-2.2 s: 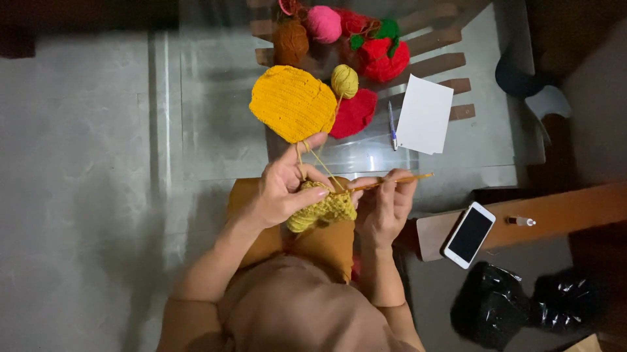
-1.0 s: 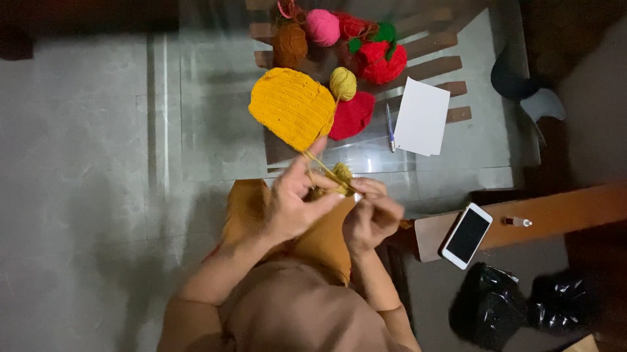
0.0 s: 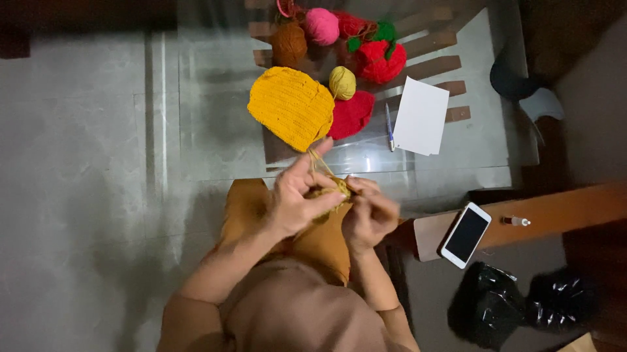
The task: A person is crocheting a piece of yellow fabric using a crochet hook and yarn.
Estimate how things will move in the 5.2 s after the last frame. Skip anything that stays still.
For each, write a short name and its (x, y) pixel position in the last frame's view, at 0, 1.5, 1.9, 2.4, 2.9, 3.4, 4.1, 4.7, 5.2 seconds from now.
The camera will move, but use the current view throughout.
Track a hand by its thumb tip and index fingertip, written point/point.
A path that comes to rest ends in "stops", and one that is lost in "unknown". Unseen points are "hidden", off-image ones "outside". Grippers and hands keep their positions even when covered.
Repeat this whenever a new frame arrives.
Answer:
yellow-green crochet piece: (331, 193) (308, 223) (328, 198) (327, 196) (316, 187) (314, 196) (315, 227) (353, 244) (342, 228)
orange crochet hook: (361, 198) (380, 224) (380, 202) (350, 174) (322, 148) (323, 161) (345, 209) (388, 193) (387, 184)
left hand: (341, 198)/(329, 142) (316, 188)/(328, 162) (342, 198)/(342, 163) (318, 188)/(319, 178) (296, 150)/(297, 155) (294, 164)/(294, 175) (307, 201)/(308, 196) (293, 194)/(284, 196) (335, 191)/(319, 124)
right hand: (357, 193)/(365, 196) (372, 221)/(377, 219) (375, 200)/(382, 201) (463, 232)/(481, 231) (457, 257)/(464, 264) (459, 259)/(474, 270) (334, 205)/(333, 196) (367, 197)/(356, 197) (373, 183)/(370, 181)

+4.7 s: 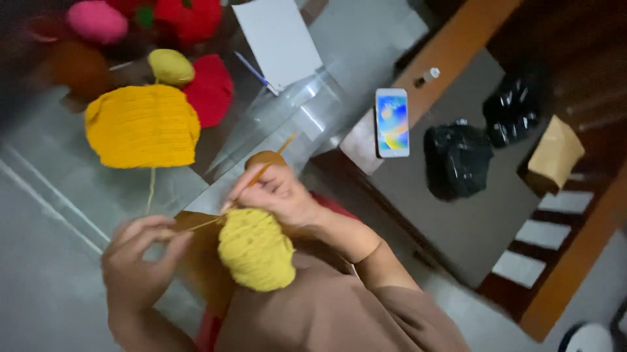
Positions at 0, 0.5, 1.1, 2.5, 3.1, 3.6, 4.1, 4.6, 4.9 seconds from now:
yellow-green crochet piece: (256, 248) (253, 227) (218, 221) (237, 236) (217, 234) (248, 253) (250, 249) (260, 251) (254, 241)
orange crochet hook: (261, 173) (264, 158) (260, 190) (275, 186) (259, 208) (276, 200) (302, 214) (301, 202) (292, 206)
left hand: (185, 230)/(175, 240) (204, 212)/(130, 160) (219, 197)/(113, 174) (231, 215)/(174, 158) (236, 226)/(173, 183) (244, 232)/(192, 179) (240, 224)/(197, 175) (252, 218)/(215, 172) (255, 224)/(190, 184)
right hand: (238, 195)/(231, 201) (249, 167)/(249, 164) (224, 192)/(221, 186) (250, 186)/(251, 186) (242, 208)/(240, 202) (262, 203)/(264, 197) (284, 212)/(281, 207) (285, 199)/(283, 197) (266, 207)/(267, 202)

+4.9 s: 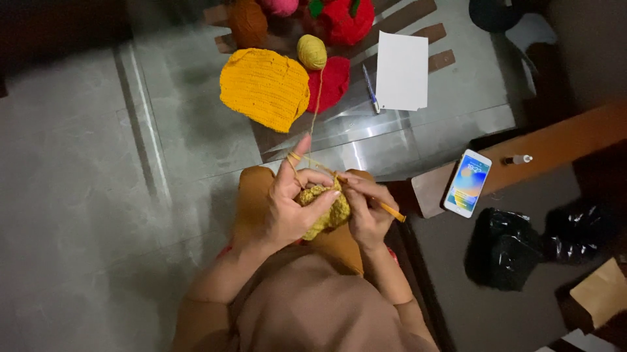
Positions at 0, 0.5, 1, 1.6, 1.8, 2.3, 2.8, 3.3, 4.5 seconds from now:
yellow-green crochet piece: (326, 210) (323, 224) (318, 212) (315, 218) (320, 211) (325, 215) (330, 222) (332, 214) (324, 209)
orange crochet hook: (370, 197) (370, 191) (368, 203) (351, 212) (376, 219) (377, 208) (377, 199) (372, 218) (368, 211)
left hand: (336, 195)/(303, 138) (320, 202)/(311, 154) (309, 192)/(298, 154) (327, 208)/(316, 152) (323, 200)/(309, 149) (319, 197)/(312, 158) (325, 192)/(325, 190) (347, 217)/(304, 128) (340, 213)/(326, 164)
right hand: (347, 187)/(350, 183) (366, 189)/(362, 189) (349, 195)/(349, 199) (338, 205)/(334, 204) (355, 206)/(352, 202) (371, 204)/(365, 205) (370, 193)/(368, 195) (351, 209)/(354, 206) (350, 204)/(350, 203)

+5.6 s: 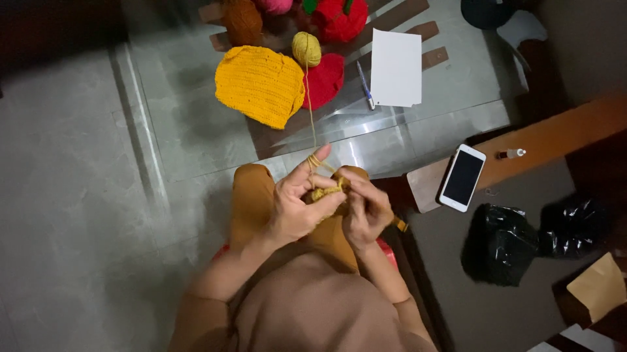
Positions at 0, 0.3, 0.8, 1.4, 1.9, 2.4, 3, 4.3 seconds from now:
yellow-green crochet piece: (326, 194) (330, 212) (332, 201) (320, 219) (334, 208) (331, 199) (333, 244) (321, 149)
orange crochet hook: (367, 198) (376, 194) (378, 198) (348, 200) (392, 183) (390, 183) (378, 206) (397, 128)
left hand: (344, 199)/(327, 148) (341, 194)/(336, 152) (326, 189)/(325, 157) (338, 196)/(333, 152) (333, 184)/(329, 158) (331, 182)/(324, 149) (313, 208)/(314, 209) (332, 122)/(316, 63)
right hand: (350, 190)/(350, 184) (372, 190)/(368, 183) (374, 193)/(367, 193) (335, 200)/(334, 198) (385, 176)/(378, 180) (377, 176)/(375, 176) (372, 207)/(368, 201) (382, 120)/(383, 121)

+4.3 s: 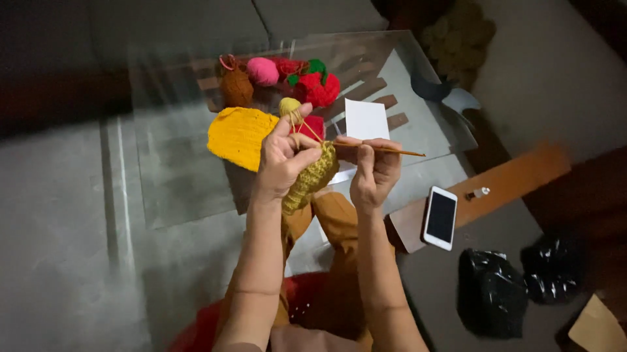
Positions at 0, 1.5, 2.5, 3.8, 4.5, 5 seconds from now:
yellow-green crochet piece: (312, 177) (322, 172) (315, 174) (307, 182) (310, 180) (300, 169)
orange crochet hook: (378, 149) (342, 152) (341, 154) (359, 162) (325, 165) (337, 173)
left hand: (321, 152)/(307, 104) (329, 155)/(295, 117) (322, 159)/(286, 118) (305, 160)/(294, 127) (314, 157)/(295, 126) (299, 157)/(284, 126)
right hand: (365, 142)/(365, 144) (337, 150)/(338, 148) (333, 152)/(334, 152) (352, 159)/(351, 158) (315, 157)/(316, 157) (324, 164)/(323, 159)

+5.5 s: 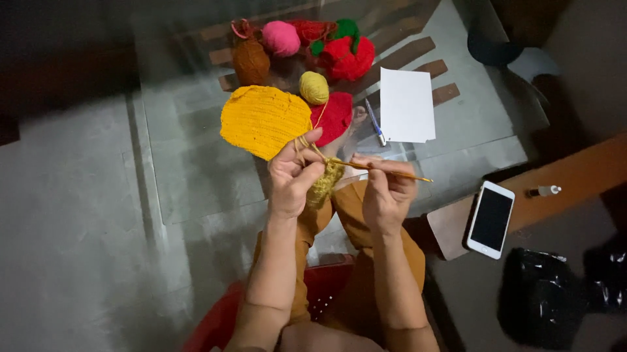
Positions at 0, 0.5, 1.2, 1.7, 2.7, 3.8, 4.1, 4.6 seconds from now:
yellow-green crochet piece: (324, 182) (340, 193) (334, 183) (337, 201) (351, 190) (332, 196) (334, 203) (342, 196)
orange crochet hook: (382, 170) (395, 159) (372, 183) (364, 184) (389, 180) (360, 198) (358, 183) (394, 174)
left hand: (326, 165)/(318, 132) (325, 155)/(324, 158) (351, 178)/(316, 127) (347, 177)/(325, 123) (354, 183)/(344, 142) (338, 176)/(322, 132) (346, 182)/(334, 136) (349, 182)/(328, 132)
right hand: (369, 166)/(372, 168) (392, 156)/(394, 156) (356, 169)/(357, 167) (349, 192)/(355, 178) (383, 172)/(384, 169) (344, 178)/(344, 179) (361, 182)/(359, 178) (384, 171)/(386, 169)

